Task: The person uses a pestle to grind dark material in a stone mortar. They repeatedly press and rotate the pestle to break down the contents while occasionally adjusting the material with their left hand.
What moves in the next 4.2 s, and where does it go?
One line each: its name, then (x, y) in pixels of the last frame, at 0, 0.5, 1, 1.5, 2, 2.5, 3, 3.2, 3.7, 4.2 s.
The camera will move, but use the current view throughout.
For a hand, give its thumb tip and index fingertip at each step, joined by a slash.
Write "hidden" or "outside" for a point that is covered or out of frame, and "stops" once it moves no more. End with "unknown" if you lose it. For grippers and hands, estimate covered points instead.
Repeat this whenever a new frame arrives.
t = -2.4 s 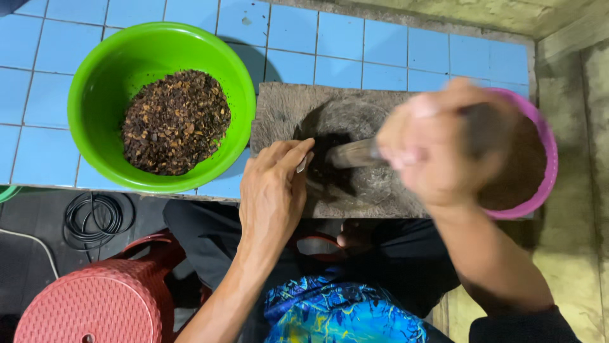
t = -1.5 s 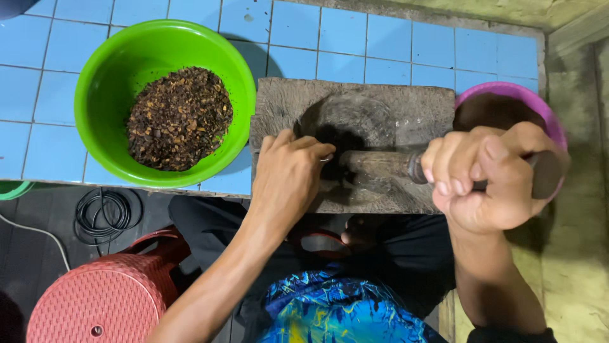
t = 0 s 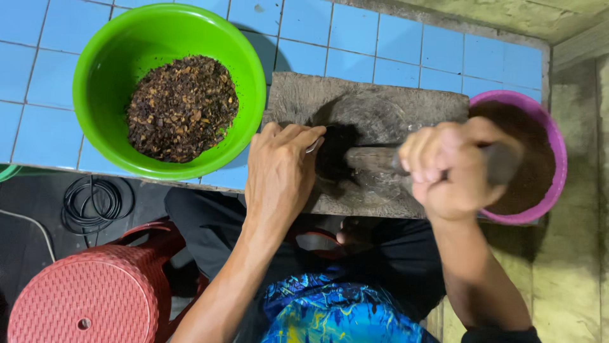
wooden pestle: (390, 160) (382, 149) (460, 194) (445, 173) (386, 153) (436, 156) (387, 159) (410, 163) (379, 153) (432, 149)
small metal spoon: (313, 147) (315, 147) (343, 158) (322, 154) (327, 144) stops
left hand: (318, 139)/(327, 132) (319, 138)/(329, 130) (341, 161)/(353, 148) (309, 158)/(332, 138) (323, 145)/(339, 130) (328, 142)/(336, 131) (324, 140)/(337, 128) (323, 143)/(336, 131) (325, 138)/(336, 127) (322, 142)/(337, 127)
right hand: (446, 144)/(444, 151) (421, 113)/(430, 148) (548, 215)/(537, 238) (495, 193)/(516, 208) (412, 117)/(423, 152) (505, 171)/(520, 183) (416, 147)/(414, 171) (475, 147)/(468, 173) (412, 126)/(421, 152) (484, 150)/(495, 182)

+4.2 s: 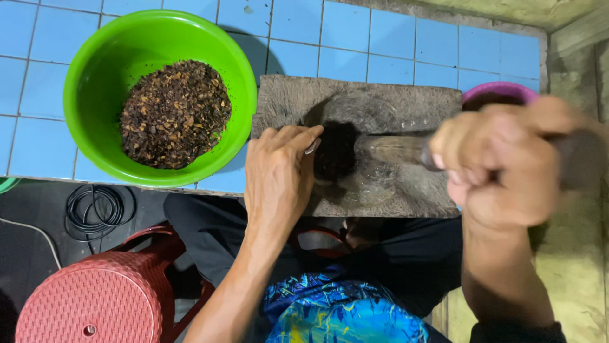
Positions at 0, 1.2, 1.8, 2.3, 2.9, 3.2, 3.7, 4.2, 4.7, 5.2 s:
wooden pestle: (419, 151) (368, 165) (358, 151) (415, 164) (419, 179) (388, 153) (415, 175) (373, 162) (434, 175) (371, 147)
small metal spoon: (313, 147) (312, 148) (314, 147) (312, 149) (334, 152) (310, 151) (328, 164) (332, 129) (333, 165) (316, 135)
left hand: (311, 146)/(325, 129) (309, 150)/(324, 132) (306, 152)/(325, 131) (310, 147)/(324, 133) (330, 150)/(343, 144) (298, 160)/(325, 138) (314, 177)/(332, 149) (329, 128)/(342, 127) (321, 172)/(338, 155) (312, 136)/(329, 125)
right hand: (471, 150)/(482, 182) (406, 139)/(415, 170) (379, 110)/(392, 145) (507, 152)/(499, 179) (493, 175)/(486, 197) (434, 123)/(440, 167) (496, 169)/(475, 197) (401, 134)/(409, 170) (522, 183)/(514, 204) (399, 112)/(407, 147)

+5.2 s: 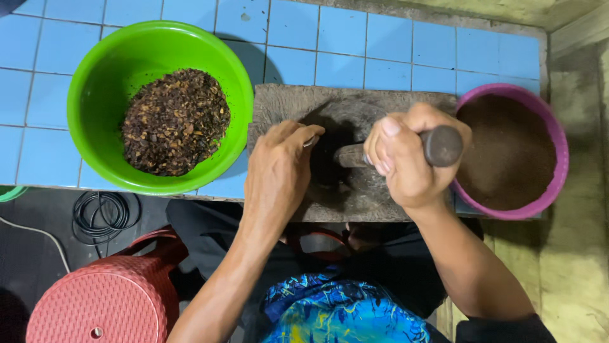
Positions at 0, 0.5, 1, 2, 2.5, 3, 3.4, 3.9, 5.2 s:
wooden pestle: (360, 155) (358, 160) (419, 192) (370, 170) (363, 167) (393, 177) (356, 167) (428, 208) (367, 174)
small metal spoon: (310, 142) (310, 144) (335, 156) (298, 150) (300, 151) (299, 155) (300, 152) (323, 170) (299, 153)
left hand: (306, 143)/(323, 132) (301, 146)/(321, 131) (327, 161)/(336, 159) (305, 145)/(315, 133) (304, 146)/(314, 135) (303, 147)/(313, 137) (304, 146)/(315, 134) (319, 167)/(336, 160) (305, 146)/(314, 133)
right hand: (386, 122)/(395, 155) (393, 125)/(405, 158) (503, 200)/(482, 233) (410, 150)/(412, 178) (412, 141)/(412, 180) (476, 161)/(450, 188) (386, 143)/(400, 170) (510, 233)/(505, 251) (403, 151)/(406, 179)

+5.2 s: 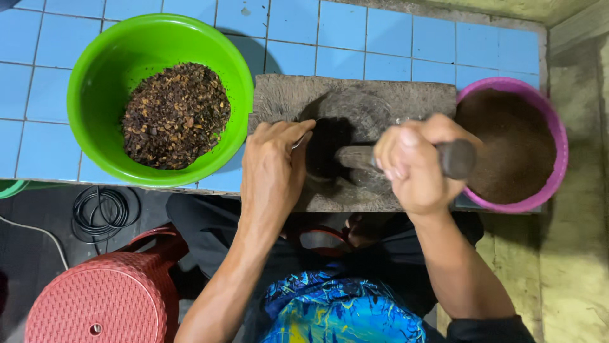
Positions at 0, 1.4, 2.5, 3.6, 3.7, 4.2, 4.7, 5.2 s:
wooden pestle: (368, 158) (364, 157) (409, 158) (355, 158) (368, 161) (350, 152) (401, 166) (398, 169)
small metal spoon: (300, 142) (302, 142) (293, 145) (287, 148) (288, 149) (286, 146) (290, 148) (292, 149)
left hand: (306, 135)/(315, 122) (306, 135)/(318, 125) (296, 141)/(313, 132) (292, 144)/(305, 128) (294, 144)/(307, 130) (293, 141)/(304, 126) (295, 143)/(308, 129) (297, 144)/(310, 129)
right hand: (404, 134)/(407, 162) (393, 138)/(408, 165) (497, 161)/(485, 202) (387, 133)/(389, 158) (416, 134)/(423, 159) (378, 120)/(387, 146) (488, 169)/(479, 190) (463, 178)/(446, 201)

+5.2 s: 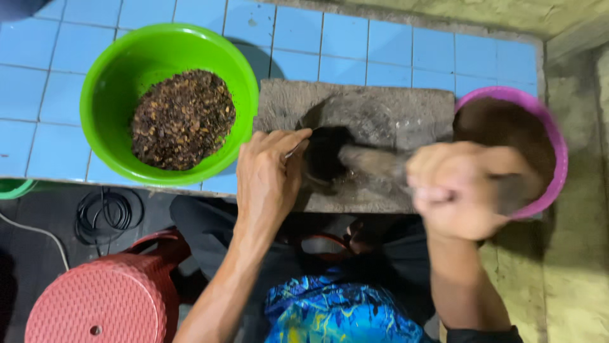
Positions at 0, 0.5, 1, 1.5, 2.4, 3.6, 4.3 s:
wooden pestle: (396, 167) (445, 187) (431, 187) (401, 173) (392, 161) (351, 154) (359, 159)
small metal spoon: (295, 150) (338, 127) (322, 155) (328, 143) (295, 146) (294, 146) (301, 146)
left hand: (300, 145)/(313, 131) (325, 129)/(348, 116) (323, 155)/(331, 153) (329, 141)/(335, 139) (301, 141)/(312, 128) (302, 139)/(314, 132) (308, 139)/(320, 134)
right hand: (457, 174)/(441, 198) (520, 214)/(514, 233) (516, 218)/(503, 231) (445, 188)/(443, 218) (469, 153)/(443, 178) (365, 135)/(376, 170) (379, 154)/(386, 185)

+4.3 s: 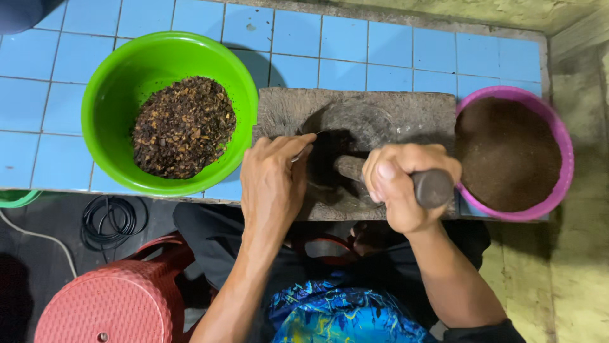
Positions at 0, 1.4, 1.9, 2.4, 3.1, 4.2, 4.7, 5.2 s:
wooden pestle: (358, 169) (387, 187) (356, 150) (408, 170) (397, 172) (373, 160) (446, 202) (455, 210)
small metal spoon: (300, 154) (322, 148) (292, 146) (291, 153) (291, 153) (292, 153) (333, 145) (333, 164)
left hand: (306, 147)/(318, 142) (319, 147)/(329, 142) (300, 139)/(310, 130) (299, 145)/(310, 134) (297, 148)/(309, 136) (300, 146)/(310, 134) (328, 143)/(340, 138) (333, 160)/(342, 155)
right hand: (377, 164)/(385, 194) (428, 201)/(433, 221) (380, 121)/(390, 143) (485, 169)/(476, 193) (469, 164)/(456, 189) (415, 151)/(429, 156) (561, 230)/(526, 244) (590, 257)/(546, 258)

